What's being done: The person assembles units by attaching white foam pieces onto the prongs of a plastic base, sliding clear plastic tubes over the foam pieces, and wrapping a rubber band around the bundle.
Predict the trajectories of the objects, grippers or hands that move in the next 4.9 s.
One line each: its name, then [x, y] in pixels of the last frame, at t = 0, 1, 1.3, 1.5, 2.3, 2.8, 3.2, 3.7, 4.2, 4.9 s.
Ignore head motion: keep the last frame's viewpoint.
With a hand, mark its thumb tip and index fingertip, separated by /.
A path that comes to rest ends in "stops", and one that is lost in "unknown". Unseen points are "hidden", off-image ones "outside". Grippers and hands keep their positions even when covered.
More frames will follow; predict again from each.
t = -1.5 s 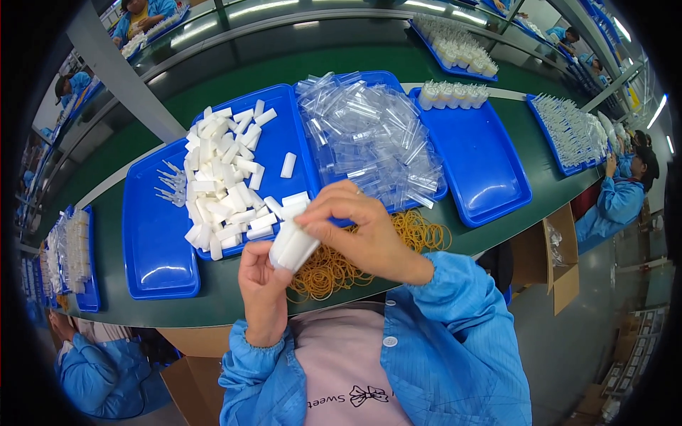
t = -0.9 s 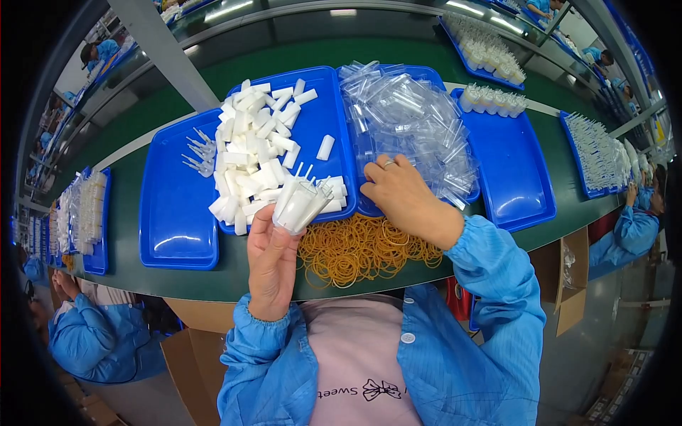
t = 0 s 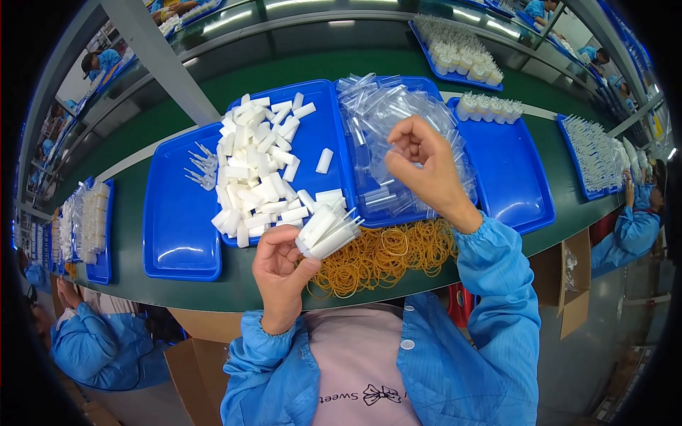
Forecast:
pronged base with foam pieces: [326, 232] [334, 235] [335, 237] [333, 238] [339, 241] [346, 253] [352, 249] [352, 248] [352, 247] [336, 239]
clear plastic tube: [399, 152] [386, 193] [387, 194] [377, 206] [381, 230] [383, 231] [371, 244] [372, 245] [363, 257] hidden
left hand: [318, 260]/[294, 231] [334, 267]/[305, 227] [330, 267]/[306, 235] [333, 267]/[307, 229] [331, 269]/[328, 239] [338, 279]/[341, 252] [342, 278]/[345, 249] [333, 270]/[316, 239] [342, 273]/[325, 246] [322, 266]/[308, 234]
right hand: [383, 160]/[387, 142] [405, 193]/[399, 171] [411, 192]/[407, 172] [396, 206]/[393, 188] [400, 230]/[396, 205] [399, 233]/[397, 207] [398, 235]/[394, 213] [392, 232]/[386, 212] [382, 249]/[387, 238] [384, 221]/[379, 212]

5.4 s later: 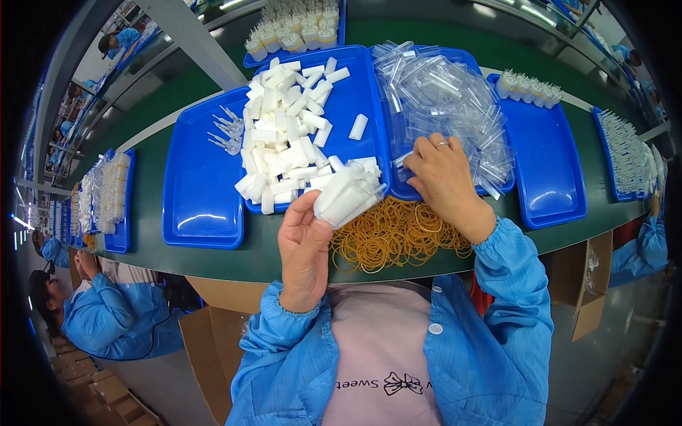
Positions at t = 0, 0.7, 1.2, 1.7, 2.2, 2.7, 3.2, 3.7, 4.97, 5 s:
pronged base with foam pieces: [346, 197] [369, 217] [374, 220] [378, 219] [386, 224] [385, 225] [404, 247] [396, 232] [256, 214] [260, 215]
clear plastic tube: hidden [415, 183] [426, 188] [424, 205] [413, 207] [413, 219] [414, 236] hidden hidden hidden
left hand: [322, 223]/[315, 190] [364, 251]/[337, 216] [367, 258]/[339, 223] [369, 247]/[359, 207] [375, 254]/[368, 218] [371, 256]/[384, 223] [382, 226]/[412, 208] [383, 228]/[413, 213] [264, 202]/[266, 163] [277, 204]/[269, 163]
right hand: [415, 181]/[412, 167] [442, 171]/[433, 153] [439, 173]/[443, 172] [431, 196]/[437, 193] [425, 194]/[428, 193] [424, 207]/[428, 202] [426, 225]/[427, 216] [394, 267]/[387, 174] [386, 209]/[393, 206] [388, 207]/[394, 205]

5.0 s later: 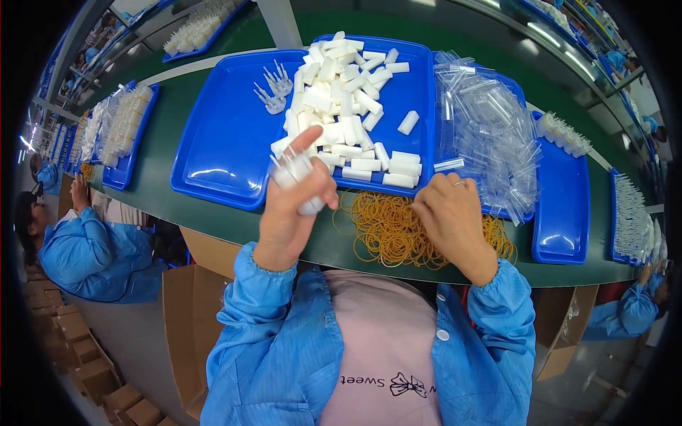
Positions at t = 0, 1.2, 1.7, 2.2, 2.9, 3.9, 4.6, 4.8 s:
pronged base with foam pieces: [298, 181] [389, 211] [409, 251] [420, 281] [584, 182] [581, 163] stops
yellow rubber band: hidden [439, 262] [421, 238] hidden hidden hidden hidden hidden
left hand: [325, 173]/[318, 131] [407, 220]/[410, 197] [386, 263]/[431, 206] [413, 251]/[457, 217] [307, 177]/[353, 149] [310, 176]/[348, 172] [225, 159]/[260, 150] [233, 154]/[266, 147]
right hand: [419, 207]/[426, 206] [425, 266]/[425, 252] [442, 266]/[433, 206] [397, 283]/[405, 258] [579, 186]/[588, 179] [574, 162]/[589, 151] [583, 176]/[588, 160] [585, 175]/[585, 158]

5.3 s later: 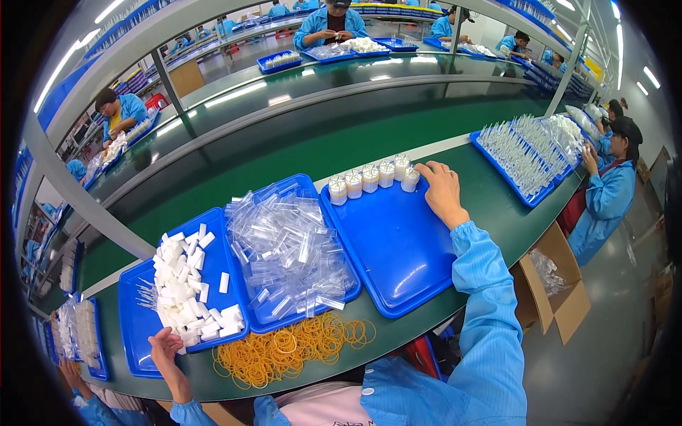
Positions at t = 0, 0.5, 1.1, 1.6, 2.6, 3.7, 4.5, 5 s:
pronged plastic base: [151, 303] [151, 303] [151, 303] [151, 303] [137, 296] [224, 379] [230, 378] [230, 379]
white foam piece: hidden hidden [166, 341] [171, 350] hidden [147, 322] stops
white foam piece: hidden hidden hidden hidden [265, 322] [238, 340] [242, 340] [239, 354]
white foam piece: [224, 282] [224, 282] [224, 282] [238, 278] [247, 279] stops
left hand: [149, 336]/[169, 331] [135, 325]/[152, 321] [159, 313]/[156, 309] [173, 355]/[165, 348] [157, 290]/[155, 291] [226, 391]/[222, 383] [231, 392]/[229, 383] [233, 392]/[230, 384]
right hand: [433, 184]/[418, 169] [443, 171]/[431, 157] [326, 169]/[306, 158] [242, 272]/[231, 274] [268, 329]/[254, 307] [239, 331]/[238, 322] [243, 326]/[242, 320] [240, 343]/[242, 338]

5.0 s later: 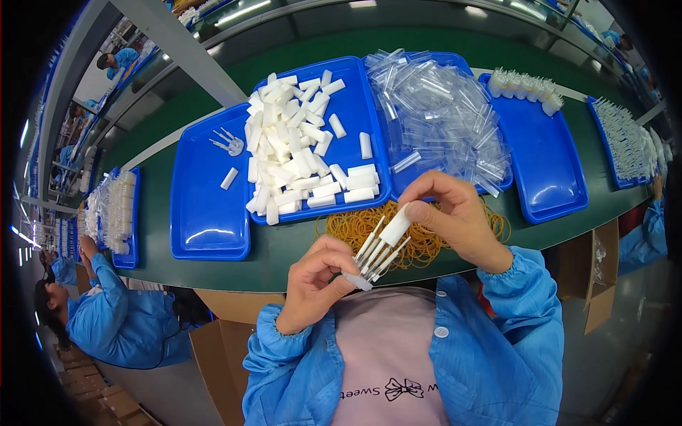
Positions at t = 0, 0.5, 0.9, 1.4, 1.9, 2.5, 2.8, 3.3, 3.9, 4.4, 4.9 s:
pronged plastic base: [369, 262] [370, 257] [360, 241] [355, 241] [346, 231] [337, 229] [343, 242] [341, 245] [326, 233] [333, 227] [330, 224]
white foam piece: [396, 226] [378, 257] [366, 234] [360, 234] [353, 225] [345, 224] [351, 240] hidden hidden hidden hidden
white foam piece: [365, 145] [365, 145] [367, 153] [369, 163] [360, 153] [345, 181] [352, 200] [344, 242] hidden hidden hidden
white foam piece: [337, 126] [337, 126] [337, 126] [337, 126] [337, 126] [337, 126] [337, 126] [337, 126] [336, 126] [336, 165] [335, 169]
left hand: [357, 283]/[358, 270] [362, 277]/[354, 259] [353, 265]/[346, 248] [348, 263]/[340, 247] [337, 251]/[331, 232] [328, 247]/[324, 236] [335, 263]/[333, 254] [334, 260]/[318, 237] [327, 253]/[315, 239] [325, 247]/[323, 232] [322, 245]/[320, 229]
right hand: [409, 208]/[404, 203] [386, 245]/[391, 242] [354, 147]/[357, 136] [370, 167]/[365, 158] [357, 153]/[354, 145] [339, 164]/[341, 176] [350, 185]/[340, 193] [334, 227]/[335, 226] [337, 133]/[336, 118] [327, 153]/[328, 156] [327, 157]/[326, 160]

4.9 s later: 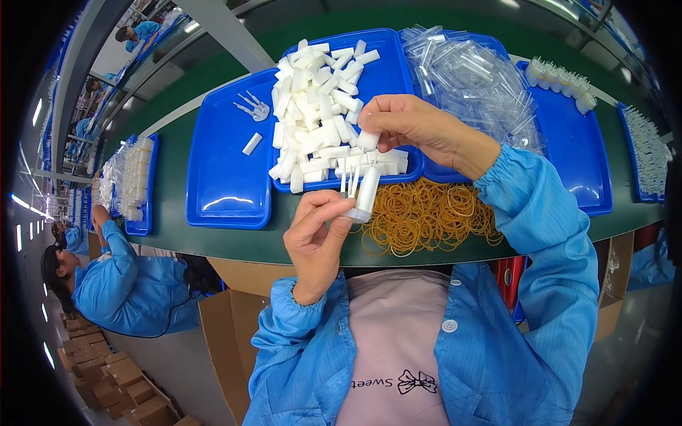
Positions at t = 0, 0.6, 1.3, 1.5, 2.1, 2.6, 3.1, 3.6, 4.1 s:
pronged plastic base: [360, 196] [357, 194] [351, 192] [334, 178] [340, 189] [357, 207] [358, 204] [350, 193] [356, 197]
white foam piece: [369, 138] [366, 149] [355, 186] [333, 173] hidden hidden hidden hidden hidden
white foam piece: hidden hidden hidden hidden [365, 130] [372, 149] [357, 196] [349, 187] hidden
left hand: [350, 218]/[349, 201] [347, 216]/[347, 198] [340, 209]/[328, 200] [326, 201]/[313, 192] [324, 208]/[318, 194] [340, 226]/[336, 214] [353, 223]/[348, 209] [337, 211]/[331, 201] [343, 217]/[341, 207]
right hand: [362, 126]/[360, 129] [362, 128]/[354, 128] [347, 163]/[351, 164] [354, 140]/[355, 140] [369, 122]/[364, 125] [371, 132]/[369, 140] [351, 186]/[355, 189] [379, 157]/[378, 149] [382, 154]/[374, 146]

